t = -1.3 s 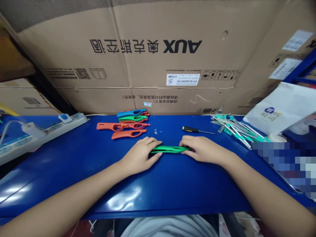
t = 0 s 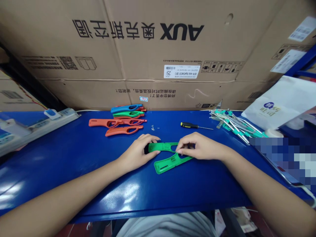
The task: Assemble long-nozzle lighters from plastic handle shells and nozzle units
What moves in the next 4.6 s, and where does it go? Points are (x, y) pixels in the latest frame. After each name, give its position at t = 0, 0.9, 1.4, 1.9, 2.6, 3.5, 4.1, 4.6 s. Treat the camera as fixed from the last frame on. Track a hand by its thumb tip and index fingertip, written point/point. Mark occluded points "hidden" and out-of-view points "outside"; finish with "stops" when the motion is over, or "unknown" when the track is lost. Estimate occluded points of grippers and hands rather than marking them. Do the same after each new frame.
black and yellow screwdriver: (196, 126) (196, 126) (193, 126) (194, 126) (193, 126) (193, 114) stops
left hand: (159, 151)/(161, 142) (157, 156)/(164, 151) (162, 164)/(168, 153) (163, 168)/(173, 155) (162, 162)/(168, 153) (162, 162)/(165, 155) (165, 168)/(173, 159) (162, 165)/(169, 159)
right hand: (178, 152)/(178, 154) (179, 154)/(180, 152) (191, 125)/(199, 129) (194, 125)/(194, 126) (194, 125)/(191, 124) (187, 115)/(186, 110) (224, 123)/(227, 120) (222, 111)/(225, 111)

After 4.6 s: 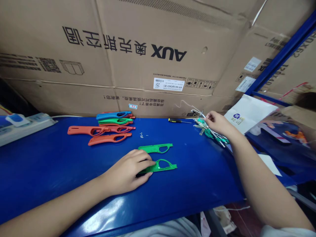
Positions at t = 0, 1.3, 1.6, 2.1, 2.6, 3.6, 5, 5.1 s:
green handle shell half: (157, 167) (152, 165) (153, 166) (153, 165) (153, 164) (153, 169) stops
metal nozzle unit with wires: (207, 122) (173, 147) (173, 152) (172, 151) (171, 153) (170, 157) (172, 152) (173, 150)
left hand: (151, 173)/(158, 167) (148, 155)/(153, 152) (150, 161)/(154, 161) (148, 160)/(151, 156) (148, 159)/(151, 157) (151, 165)/(155, 163) (145, 175)/(153, 157) (147, 173)/(152, 156)
right hand: (203, 120)/(206, 121) (172, 149)/(171, 150) (173, 156)/(174, 155) (171, 154)/(170, 155) (171, 155)/(170, 157) (172, 158)/(171, 160) (174, 153)/(172, 154) (174, 152)/(172, 152)

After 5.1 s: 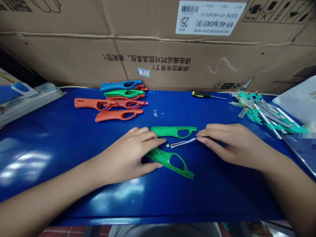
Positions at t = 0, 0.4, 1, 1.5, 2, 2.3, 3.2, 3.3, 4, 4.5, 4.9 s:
green handle shell half: (165, 159) (167, 159) (168, 162) (168, 161) (167, 163) (166, 160) (164, 154) (164, 155) (165, 154) (163, 150) (164, 150)
metal nozzle unit with wires: (197, 138) (198, 137) (200, 143) (200, 149) (197, 152) (196, 151) (193, 152) (193, 152) (190, 152) (189, 149) (191, 147)
left hand: (160, 163)/(167, 142) (168, 150)/(168, 143) (169, 154)/(169, 158) (165, 156)/(169, 154) (161, 159)/(167, 157) (163, 156)/(164, 155) (163, 152)/(161, 152) (162, 152)/(161, 152) (164, 153)/(164, 151) (161, 149)/(162, 148) (162, 149)/(163, 147)
right hand: (201, 141)/(196, 140) (201, 140)/(196, 139) (194, 146)/(206, 146) (194, 156)/(204, 152) (197, 156)/(202, 155) (197, 155)/(199, 156) (197, 152)/(193, 154) (196, 152)/(192, 154) (190, 152)/(192, 154) (186, 145)/(191, 151) (184, 155)/(179, 148)

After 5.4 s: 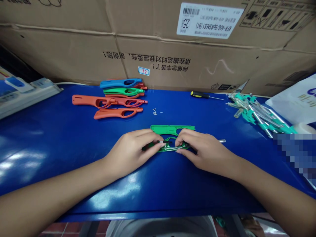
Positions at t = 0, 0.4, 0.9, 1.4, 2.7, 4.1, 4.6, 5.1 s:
green handle shell half: (164, 147) (164, 148) (164, 148) (164, 147) (166, 150) (167, 152) (171, 153) (172, 151)
metal nozzle unit with wires: (188, 145) (188, 146) (188, 147) (188, 147) (185, 152) (186, 155) (196, 155) (198, 154)
left hand: (162, 146)/(163, 144) (163, 145)/(162, 144) (163, 144)/(162, 144) (162, 145)/(165, 143) (166, 155)/(172, 143) (166, 158)/(173, 145) (167, 159)/(174, 146) (162, 156)/(177, 147)
right hand: (179, 149)/(178, 147) (180, 150)/(178, 148) (178, 151)/(179, 151) (185, 161)/(182, 161) (179, 147)/(170, 147) (181, 151)/(172, 150) (190, 145)/(178, 143) (199, 155)/(209, 154)

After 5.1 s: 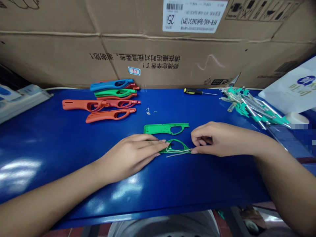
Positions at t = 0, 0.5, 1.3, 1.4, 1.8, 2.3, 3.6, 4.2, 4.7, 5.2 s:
green handle shell half: (165, 149) (163, 143) (159, 142) (159, 142) (159, 142) (160, 144) (160, 145) (159, 146) stops
metal nozzle unit with wires: (191, 151) (187, 138) (184, 140) (184, 139) (183, 141) (183, 143) (181, 145) (185, 143) stops
left hand: (156, 155)/(170, 146) (154, 150)/(168, 140) (150, 146)/(162, 136) (150, 146)/(162, 136) (150, 146)/(161, 136) (152, 149)/(164, 138) (157, 148)/(162, 142) (155, 146)/(162, 140) (154, 144)/(161, 137) (155, 147)/(164, 141)
right hand: (193, 152)/(202, 150) (188, 138)/(186, 141) (187, 141)/(184, 144) (186, 140)/(184, 144) (184, 141)/(184, 144) (182, 143)/(184, 144) (178, 147)/(185, 147) (205, 106)/(208, 109) (237, 107)/(247, 107) (230, 102)/(232, 106)

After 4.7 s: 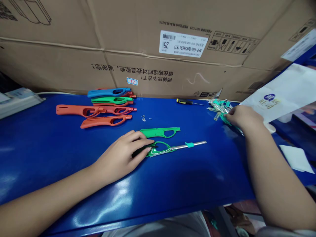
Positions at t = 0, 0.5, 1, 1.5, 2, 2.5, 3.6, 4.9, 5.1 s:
small teal plastic trigger: hidden (218, 115) (187, 128) (188, 130) (188, 135) hidden hidden (183, 136) (182, 133)
left hand: (150, 149)/(156, 142) (151, 152)/(159, 146) (151, 153)/(158, 149) (152, 154)/(158, 149) (152, 159)/(157, 156) (153, 159)/(158, 156) (153, 159)/(157, 156) (151, 153)/(156, 147) (150, 154)/(156, 147)
right hand: (222, 116)/(229, 117) (215, 112)/(217, 115) (183, 123)/(187, 125) (193, 126)/(185, 125) (193, 132)/(190, 132) (174, 153)/(171, 150) (173, 154)/(171, 156) (185, 141)/(189, 136) (188, 136)/(190, 138)

